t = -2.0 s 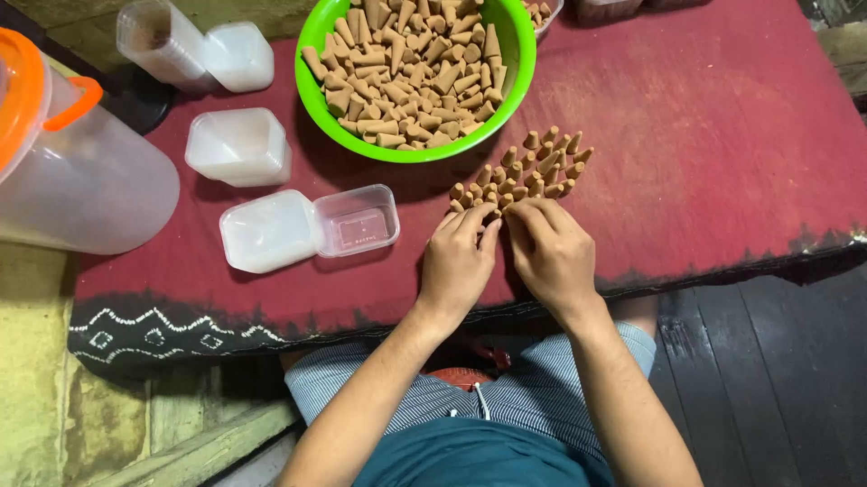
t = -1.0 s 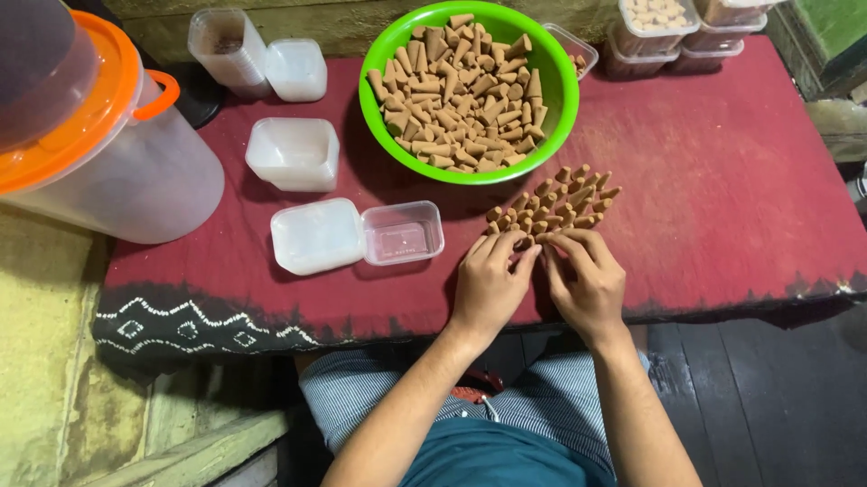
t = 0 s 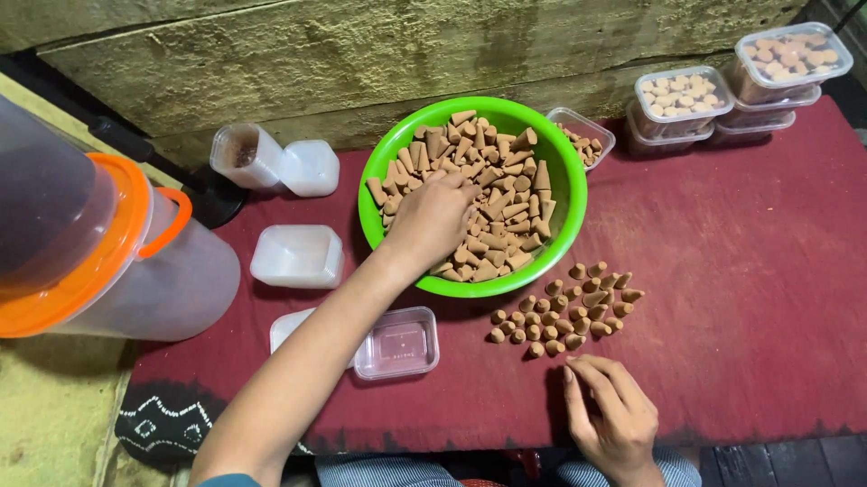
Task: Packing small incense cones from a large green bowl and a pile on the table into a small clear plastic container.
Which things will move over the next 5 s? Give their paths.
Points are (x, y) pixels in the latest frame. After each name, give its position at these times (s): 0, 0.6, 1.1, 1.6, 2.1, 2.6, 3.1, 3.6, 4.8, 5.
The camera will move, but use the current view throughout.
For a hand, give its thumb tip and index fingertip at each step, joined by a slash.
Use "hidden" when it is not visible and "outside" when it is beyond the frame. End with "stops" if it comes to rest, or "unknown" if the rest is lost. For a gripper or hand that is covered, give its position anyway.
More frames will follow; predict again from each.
brown incense cone: hidden hidden hidden hidden (587, 376) (630, 371) (604, 345) (605, 343) (594, 347) (594, 347)
left hand: (457, 210)/(477, 194) (470, 212)/(489, 215) (473, 210)/(482, 224) (476, 217)/(478, 225) (579, 354)/(585, 372) (549, 375)/(545, 345) (588, 389)/(587, 383) (525, 373)/(523, 360) (465, 254)/(481, 220) (443, 259)/(488, 231)
right hand: (567, 370)/(571, 363) (569, 372)/(573, 366) (569, 374)/(572, 366) (570, 374)/(572, 366) (566, 412)/(605, 389) (639, 388)/(651, 383) (611, 360)/(619, 345) stops

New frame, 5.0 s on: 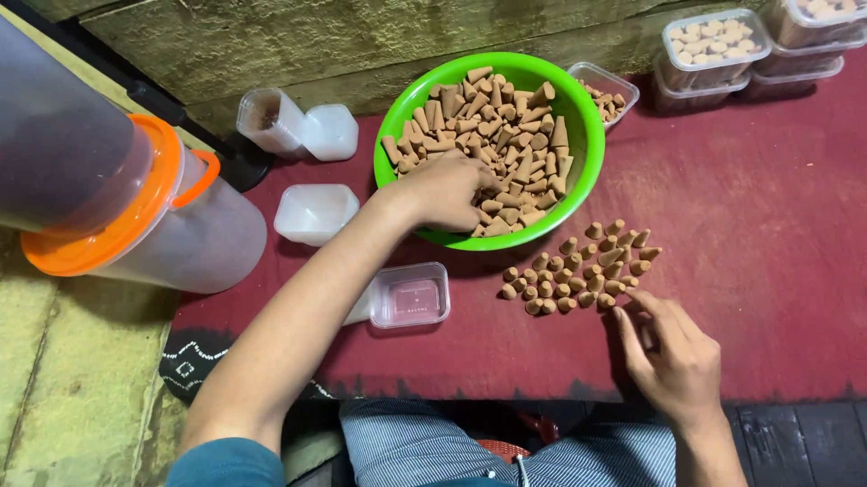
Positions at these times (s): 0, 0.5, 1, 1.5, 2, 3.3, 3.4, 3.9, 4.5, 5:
handful of brown incense cones: hidden hidden (480, 160) (493, 329) (502, 332) (490, 339) (500, 339) (519, 301) (492, 332) (511, 345)
brown incense cone: hidden hidden hidden hidden hidden (547, 311) (547, 311) (543, 323) (624, 297) (621, 297)
left hand: (454, 211)/(501, 186) (441, 216)/(473, 200) (486, 166)/(488, 163) (504, 332)/(509, 313) (509, 349)/(500, 307) (486, 354)/(496, 329) (498, 344)/(507, 328) (523, 305)/(521, 296) (481, 340)/(491, 312) (510, 355)/(522, 334)
right hand: (618, 311)/(626, 292) (616, 311)/(623, 291) (615, 312)/(624, 291) (621, 308)/(634, 295) (524, 354)/(528, 330) (599, 312)/(600, 303) (594, 311)/(601, 302) (553, 330)/(551, 322) (621, 305)/(635, 294) (521, 355)/(520, 335)

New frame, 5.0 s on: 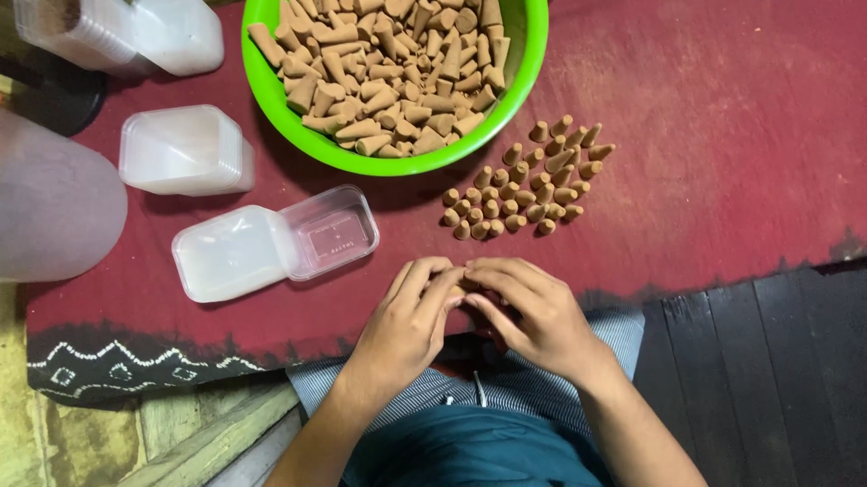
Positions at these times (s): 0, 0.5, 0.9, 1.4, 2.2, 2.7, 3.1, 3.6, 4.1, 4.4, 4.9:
small clear plastic container: (328, 231) (328, 231) (328, 231) (328, 231) (338, 252) (409, 301) (414, 295) (431, 300) (440, 301) stops
handful of brown incense cones: (458, 281) (458, 284) (447, 236) (442, 232) stops
left hand: (457, 296)/(469, 271) (457, 288)/(469, 265) (452, 239)/(446, 222) (444, 239)/(438, 220) (321, 314)/(339, 289) (415, 347)/(406, 335) (411, 340)/(377, 270) (423, 336)/(406, 257) (442, 325)/(405, 259) (444, 326)/(406, 258) (415, 308)/(401, 258)
right hand: (471, 295)/(466, 274) (534, 284)/(528, 272) (590, 209)/(596, 199) (589, 216)/(604, 191) (608, 207)/(614, 199) (629, 205)/(626, 196) (624, 204)/(621, 200) (616, 207)/(610, 204) (606, 211)/(609, 218) (623, 202)/(626, 207) (531, 144)/(530, 147)

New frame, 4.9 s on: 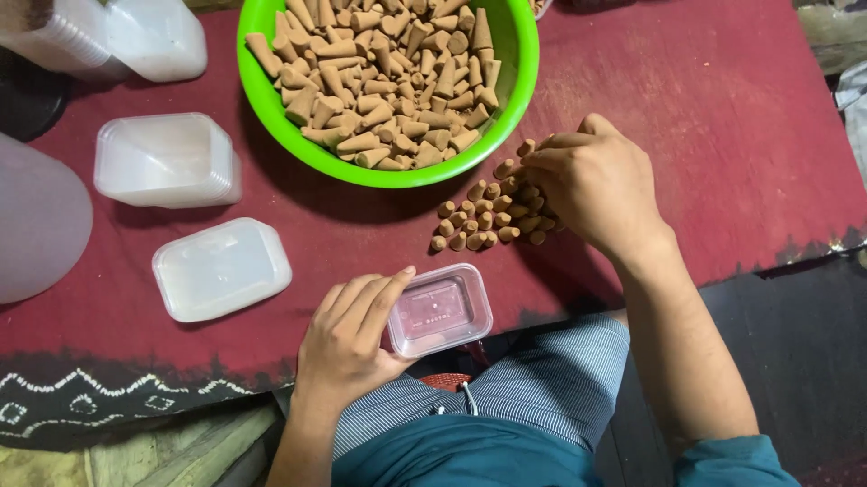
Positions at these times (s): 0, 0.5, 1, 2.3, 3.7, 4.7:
left hand: (415, 320)/(404, 270) (424, 324)/(403, 269) (418, 330)/(405, 267) (360, 332)/(390, 268) (441, 330)/(399, 270) (407, 323)/(398, 266)
right hand: (525, 161)/(523, 163) (532, 167)/(528, 156) (523, 152)/(531, 166) (405, 299)/(403, 308) (514, 267)/(536, 278) (541, 148)/(545, 144)

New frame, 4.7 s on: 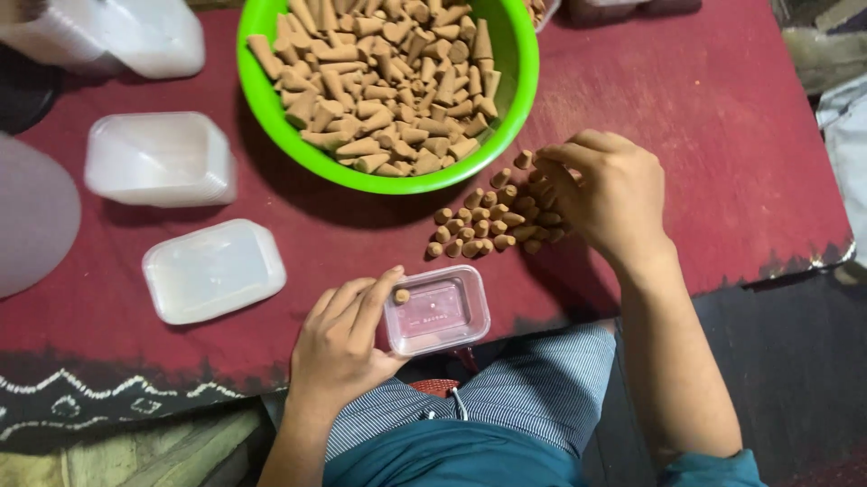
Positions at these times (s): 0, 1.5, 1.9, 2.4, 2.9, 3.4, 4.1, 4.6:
brown incense cone: (523, 160) (418, 295) (410, 296) (415, 292) stops
left hand: (401, 328)/(394, 271) (411, 331)/(390, 269) (406, 332)/(390, 270) (413, 340)/(389, 273) (422, 348)/(389, 275) (429, 348)/(390, 275) (426, 339)/(395, 271) (419, 335)/(396, 268)
right hand: (539, 158)/(543, 155) (447, 301)/(420, 297) (431, 298)/(425, 310) (430, 304)/(432, 307) (448, 301)/(440, 290) (504, 295)/(507, 300) (497, 295)/(530, 325) (496, 290)/(509, 307)

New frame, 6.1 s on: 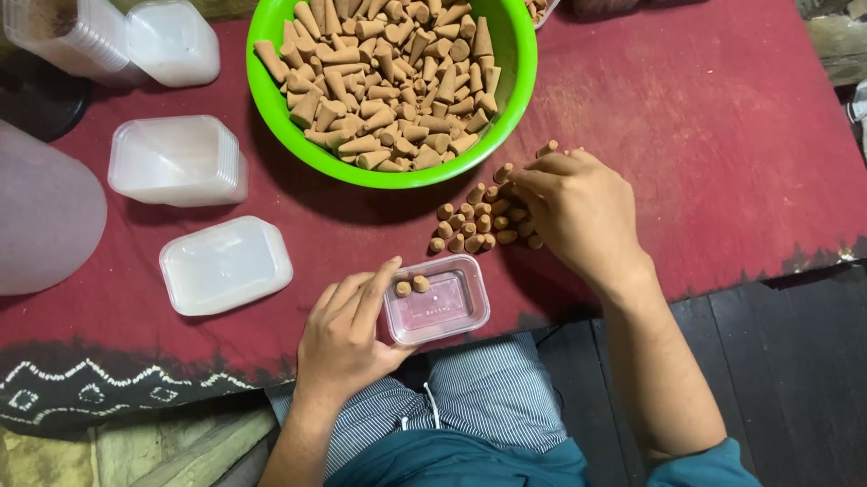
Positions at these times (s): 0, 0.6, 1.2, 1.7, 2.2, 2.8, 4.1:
brown incense cone: (509, 189) (508, 186) (434, 278) (437, 278) (437, 278) (437, 278) hidden
brown incense cone: hidden hidden (523, 197) (523, 197) (523, 197) (523, 197) (571, 209)
left hand: (427, 328)/(392, 262) (408, 322)/(388, 263) (409, 323)/(386, 260) (411, 321)/(385, 260) (416, 307)/(384, 255) (425, 316)/(389, 261) (453, 204)/(464, 214)
right hand: (521, 183)/(512, 177) (513, 200)/(502, 187) (440, 287)/(438, 285) (502, 291)/(510, 287) (494, 280)/(500, 277) (527, 261)/(529, 261) (573, 213)/(585, 207)

